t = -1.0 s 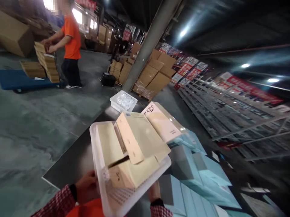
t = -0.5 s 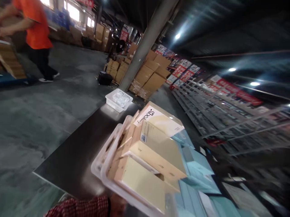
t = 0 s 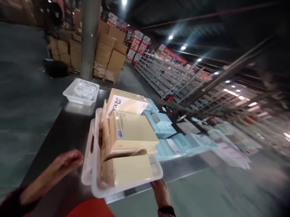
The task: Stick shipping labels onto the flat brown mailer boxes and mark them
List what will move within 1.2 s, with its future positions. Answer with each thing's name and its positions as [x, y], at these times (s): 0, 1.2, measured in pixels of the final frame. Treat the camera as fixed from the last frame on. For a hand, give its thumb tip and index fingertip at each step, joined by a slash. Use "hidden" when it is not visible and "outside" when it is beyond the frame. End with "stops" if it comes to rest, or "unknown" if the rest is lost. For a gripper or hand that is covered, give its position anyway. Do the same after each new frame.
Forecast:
left hand: [86, 164]/[86, 164] [102, 114]/[100, 114]
right hand: [156, 175]/[154, 174] [149, 193]/[147, 189]

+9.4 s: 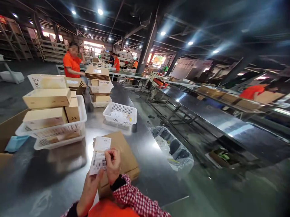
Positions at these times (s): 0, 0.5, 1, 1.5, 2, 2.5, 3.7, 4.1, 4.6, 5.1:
folded strip of shipping labels: [100, 156] [110, 157] [105, 139] [116, 138] [111, 131] [112, 134] [112, 144] [112, 141] stops
yellow pen: hidden hidden hidden hidden hidden hidden [130, 146] [121, 145] stops
left hand: [104, 169]/[103, 160] [110, 161]/[108, 163] [104, 142]/[103, 141] [112, 134]/[114, 135] [110, 130]/[102, 129] [109, 136]/[109, 134] [111, 151]/[112, 143] [113, 149]/[111, 140] stops
right hand: [108, 152]/[106, 154] [125, 143]/[123, 146] [130, 111]/[131, 110] [122, 137]/[118, 141] [125, 118]/[125, 119] [127, 118]/[128, 119] [123, 143]/[125, 145] [114, 144]/[114, 145] [114, 145]/[113, 147] [114, 145]/[113, 148]

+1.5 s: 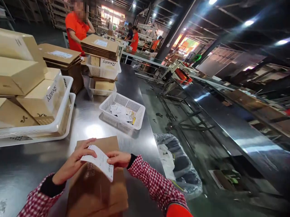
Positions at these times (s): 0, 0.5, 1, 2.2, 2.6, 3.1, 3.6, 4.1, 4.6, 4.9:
folded strip of shipping labels: [99, 162] [100, 137] [102, 140] [99, 154] [100, 151] stops
yellow pen: hidden hidden hidden [119, 170] [108, 163] stops
left hand: [92, 156]/[95, 156] [98, 138]/[89, 131] [97, 142]/[98, 138] [94, 165]/[98, 153] [98, 163]/[99, 149] stops
right hand: [108, 162]/[102, 163] [125, 119]/[125, 120] [129, 116]/[130, 117] [111, 162]/[113, 164] [100, 158]/[100, 158] [99, 159]/[98, 162] [99, 159]/[97, 162] [99, 159]/[98, 162] stops

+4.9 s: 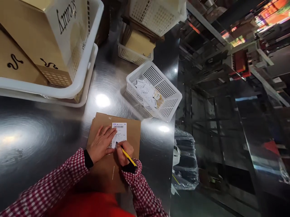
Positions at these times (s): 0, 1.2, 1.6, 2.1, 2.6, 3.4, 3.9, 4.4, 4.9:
folded strip of shipping labels: [119, 134] [119, 134] [119, 134] [119, 136] [114, 140] [101, 195] [76, 207] outside hidden
yellow pen: [127, 156] [128, 154] [128, 154] [135, 151] [132, 164] hidden outside [171, 181] [185, 118]
left hand: [114, 146]/[118, 132] [114, 146]/[118, 132] [114, 146]/[118, 132] [113, 148]/[117, 133] [107, 153]/[111, 151] [70, 186]/[78, 162] outside/[72, 197] unknown
right hand: [120, 145]/[117, 148] [120, 145]/[118, 148] [120, 144]/[118, 148] [131, 138]/[129, 134] [122, 143]/[125, 139] [125, 200]/[130, 180] [99, 207]/[103, 189] unknown

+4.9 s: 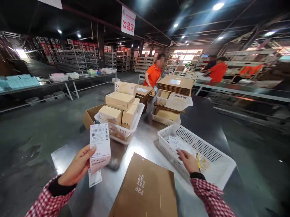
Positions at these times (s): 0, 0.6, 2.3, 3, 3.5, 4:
folded strip of shipping labels: [100, 148] [98, 159] [88, 141] [83, 164] [84, 162] hidden
cream product box with barcode: [120, 100] [120, 100] [118, 95] [98, 140] [100, 138] [99, 124]
left hand: [97, 147]/[102, 142] [94, 167]/[100, 164] [81, 139]/[88, 136] [84, 146]/[96, 145] [86, 144]/[96, 143] unknown
right hand: [177, 151]/[176, 153] [101, 162]/[102, 159] [124, 106]/[127, 97] [114, 146]/[111, 135] [115, 144]/[112, 133] [115, 129]/[115, 118]

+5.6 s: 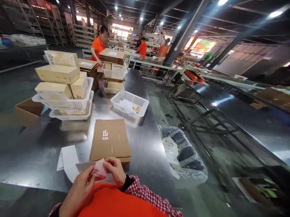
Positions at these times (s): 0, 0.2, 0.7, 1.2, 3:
folded strip of shipping labels: [94, 170] [84, 174] [90, 173] [95, 172] [88, 164]
single white shipping label: [101, 169] [120, 146] [115, 137] [112, 130] [142, 141]
flat brown mailer box: [110, 139] [110, 139] [110, 139] [110, 139] [144, 150]
left hand: [94, 173]/[98, 172] [77, 169]/[79, 172] unknown
right hand: [104, 160]/[104, 164] [127, 140]/[126, 143] [110, 149]/[105, 152] [113, 128]/[114, 127] [156, 149]/[157, 147]

